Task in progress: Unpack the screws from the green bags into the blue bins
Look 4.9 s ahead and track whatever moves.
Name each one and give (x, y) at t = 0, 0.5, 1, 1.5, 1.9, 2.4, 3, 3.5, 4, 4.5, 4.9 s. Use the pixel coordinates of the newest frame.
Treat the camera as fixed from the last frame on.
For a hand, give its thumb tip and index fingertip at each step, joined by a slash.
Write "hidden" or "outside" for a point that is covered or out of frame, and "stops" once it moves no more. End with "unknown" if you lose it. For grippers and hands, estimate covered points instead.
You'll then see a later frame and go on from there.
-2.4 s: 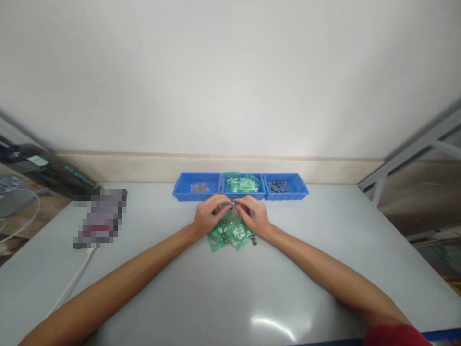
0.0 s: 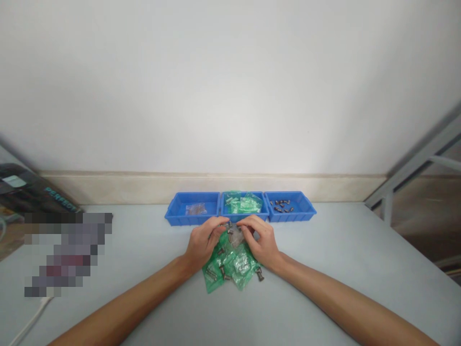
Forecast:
left hand: (221, 225)/(229, 220) (227, 228)/(230, 227) (225, 227)/(229, 222) (226, 228)/(230, 224) (228, 230)/(229, 225) (229, 229)/(228, 223) (231, 233)/(230, 224) (232, 232)/(233, 227) (232, 232)/(233, 227) stops
right hand: (243, 225)/(236, 227) (243, 225)/(235, 228) (242, 228)/(233, 227) (238, 231)/(231, 229) (238, 232)/(231, 230) (238, 230)/(230, 226) (236, 232)/(233, 230) (237, 230)/(235, 232) (238, 230)/(234, 233) (239, 230)/(235, 237) (239, 231)/(232, 230)

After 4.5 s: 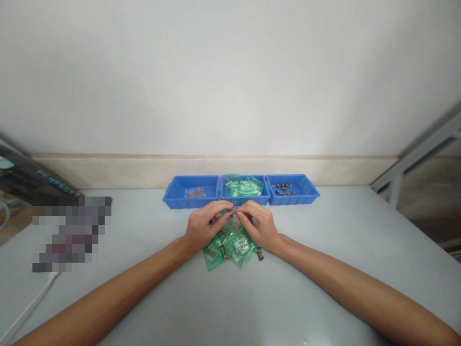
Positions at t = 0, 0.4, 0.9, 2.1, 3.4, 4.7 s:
left hand: (229, 213)/(232, 208) (228, 213)/(232, 207) (227, 214)/(230, 207) (230, 214)/(230, 211) (231, 217)/(228, 211) (220, 209)/(224, 207)
right hand: (238, 213)/(235, 219) (238, 213)/(232, 213) (233, 220)/(230, 217) (240, 214)/(233, 214) (234, 217)/(231, 215) (234, 211)/(229, 208)

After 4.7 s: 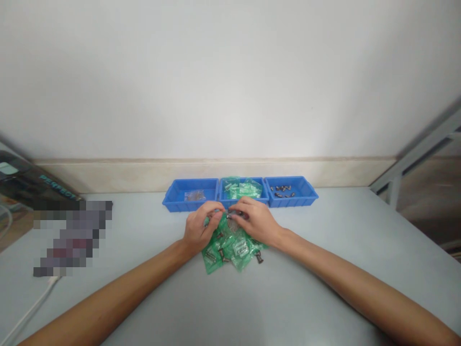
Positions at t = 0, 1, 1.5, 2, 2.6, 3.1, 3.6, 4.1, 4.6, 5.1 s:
left hand: (219, 213)/(223, 210) (225, 214)/(229, 213) (230, 218)/(232, 213) (231, 218)/(232, 213) (228, 217)/(229, 214) (228, 217)/(230, 213) (227, 214)/(227, 209) (227, 218)/(229, 211) (228, 216)/(230, 213) (230, 218)/(231, 215)

